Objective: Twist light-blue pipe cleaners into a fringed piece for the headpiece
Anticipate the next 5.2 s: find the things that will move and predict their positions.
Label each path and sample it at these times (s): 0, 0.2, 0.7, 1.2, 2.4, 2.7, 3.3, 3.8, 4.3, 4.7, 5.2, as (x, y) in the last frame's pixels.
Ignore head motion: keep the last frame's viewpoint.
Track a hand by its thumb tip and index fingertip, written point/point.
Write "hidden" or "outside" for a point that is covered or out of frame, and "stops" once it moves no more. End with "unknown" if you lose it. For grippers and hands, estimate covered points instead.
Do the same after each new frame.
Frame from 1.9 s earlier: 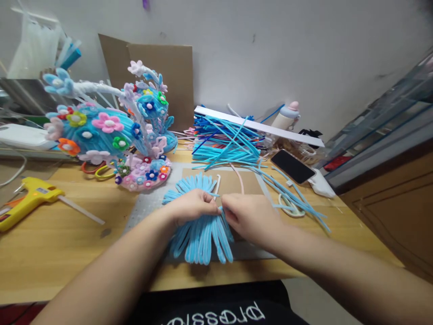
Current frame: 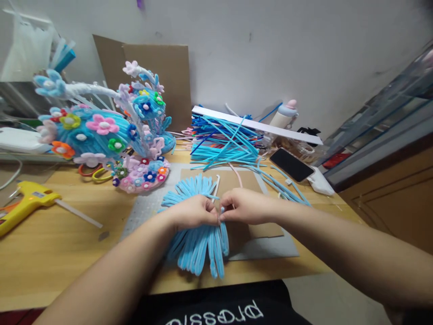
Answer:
light-blue fringed pipe-cleaner piece: (196, 233) (197, 233) (195, 235) (197, 232) (198, 235) (196, 235) (194, 234) (195, 233) (193, 225) stops
small cardboard template: (234, 235) (236, 235) (234, 236) (236, 234) (235, 235) (234, 233) (232, 235) (233, 227) (234, 223) (234, 216) (234, 221)
left hand: (221, 224)/(212, 225) (221, 224)/(213, 225) (220, 227)/(213, 228) (221, 222)/(215, 225) (220, 222)/(214, 224) (218, 221)/(214, 223) (218, 221)/(214, 224) (220, 220)/(215, 222) (219, 217)/(218, 221) stops
right hand: (223, 220)/(225, 221) (228, 221)/(224, 224) (232, 219)/(222, 226) (231, 222)/(229, 226) (231, 220)/(230, 224) (231, 218)/(230, 222) (224, 217)/(224, 219) (227, 214)/(227, 218) (228, 210)/(230, 217) (227, 209)/(225, 211) (227, 208)/(227, 207)

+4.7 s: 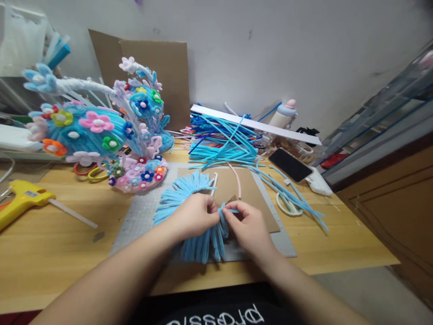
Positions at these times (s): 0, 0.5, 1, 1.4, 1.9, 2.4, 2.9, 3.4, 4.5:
light-blue fringed pipe-cleaner piece: (189, 224) (189, 224) (190, 227) (191, 228) (193, 226) (195, 226) (200, 217) (202, 212) (203, 218)
small cardboard template: (232, 217) (232, 222) (233, 230) (234, 228) (235, 219) (243, 208) (242, 198) stops
left hand: (217, 215)/(215, 219) (217, 215)/(214, 220) (217, 218)/(215, 223) (217, 219)/(214, 223) (222, 215)/(219, 214) (225, 210)/(215, 216) (221, 192)/(216, 192) (224, 207)/(223, 208) (226, 206)/(220, 209)
right hand: (225, 209)/(223, 212) (225, 209)/(225, 207) (224, 211)/(218, 212) (223, 212)/(222, 214) (234, 208)/(226, 204) (246, 195)/(239, 193) (218, 204)/(216, 199) (226, 201)/(225, 202) (229, 206)/(226, 204)

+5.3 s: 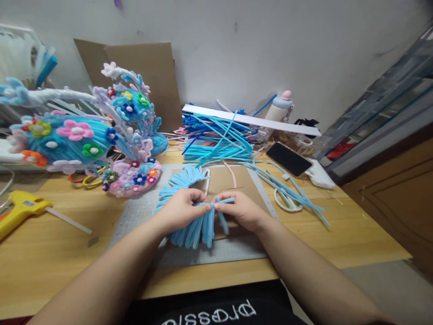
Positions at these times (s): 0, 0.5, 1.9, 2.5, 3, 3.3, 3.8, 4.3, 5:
light-blue fringed pipe-cleaner piece: (189, 221) (188, 225) (186, 226) (187, 226) (188, 216) (189, 218) (189, 208) (191, 201) (190, 203)
left hand: (212, 206)/(208, 210) (212, 207)/(210, 212) (213, 208)/(211, 210) (214, 208)/(208, 211) (211, 199)/(208, 198) (211, 200)/(208, 200) (202, 187)/(199, 188) (198, 181)/(195, 181) (200, 182)/(196, 182)
right hand: (216, 206)/(214, 206) (215, 208)/(216, 204) (214, 208)/(217, 205) (214, 205)/(208, 201) (214, 201)/(213, 199) (211, 205)/(212, 203) (220, 200)/(223, 200) (214, 202)/(208, 198) (214, 202)/(212, 210)

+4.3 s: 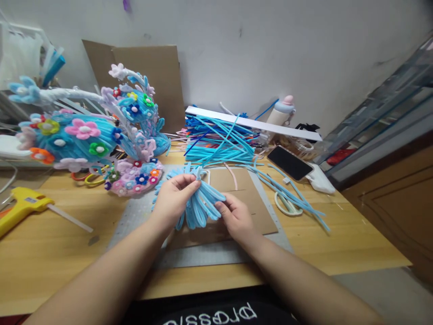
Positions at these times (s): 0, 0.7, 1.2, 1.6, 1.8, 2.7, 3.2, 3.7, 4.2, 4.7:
right hand: (217, 204)/(211, 199) (216, 204)/(214, 212) (216, 203)/(217, 216) (220, 201)/(218, 203) (215, 203)/(210, 201) (212, 207)/(212, 214) (212, 207)/(213, 218) (216, 204)/(217, 214) (217, 203)/(216, 212) (213, 207)/(216, 219)

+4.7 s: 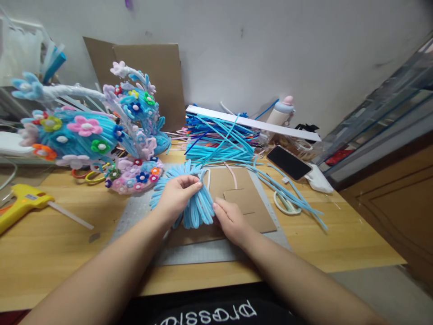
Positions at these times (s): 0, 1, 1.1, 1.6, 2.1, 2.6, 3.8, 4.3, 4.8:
light-blue fringed pipe-cleaner piece: (189, 200) (186, 208) (184, 206) (184, 205) (188, 217) (183, 205) (184, 213) stops
left hand: (206, 186)/(202, 185) (212, 203)/(213, 204) (212, 203)/(214, 202) (212, 200)/(213, 201) (214, 203)/(209, 207) (211, 208)/(211, 211) (213, 213)/(210, 217) (215, 222)/(216, 226) (213, 214)/(216, 217)
right hand: (213, 205)/(216, 217) (216, 203)/(217, 211) (215, 203)/(213, 209) (216, 203)/(219, 205) (215, 202)/(216, 207) (213, 207)/(216, 211) (219, 202)/(216, 209) (219, 223)/(221, 228) (218, 214)/(218, 217)

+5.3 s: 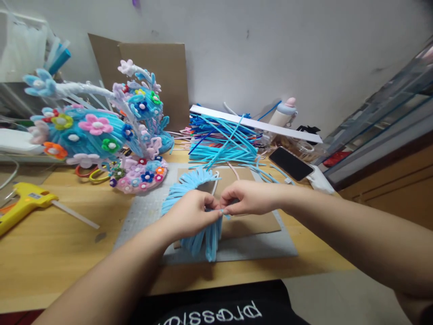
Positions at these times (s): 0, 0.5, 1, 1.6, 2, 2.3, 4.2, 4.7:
light-blue fringed pipe-cleaner piece: (191, 218) (193, 221) (214, 235) (214, 210) (214, 214) (207, 213) stops
single light-blue pipe cleaner: hidden hidden hidden hidden hidden hidden (227, 220) (234, 174)
left hand: (223, 212)/(221, 218) (226, 218)/(224, 222) (224, 189)/(225, 178) (207, 161)/(197, 174) (211, 189)/(210, 181) (209, 232)/(219, 202) unknown
right hand: (226, 214)/(226, 218) (232, 217)/(227, 223) (248, 217)/(248, 217) (261, 181)/(260, 179) (291, 176)/(290, 178) (290, 191)/(290, 190) (264, 213)/(255, 214) (250, 183)/(247, 183)

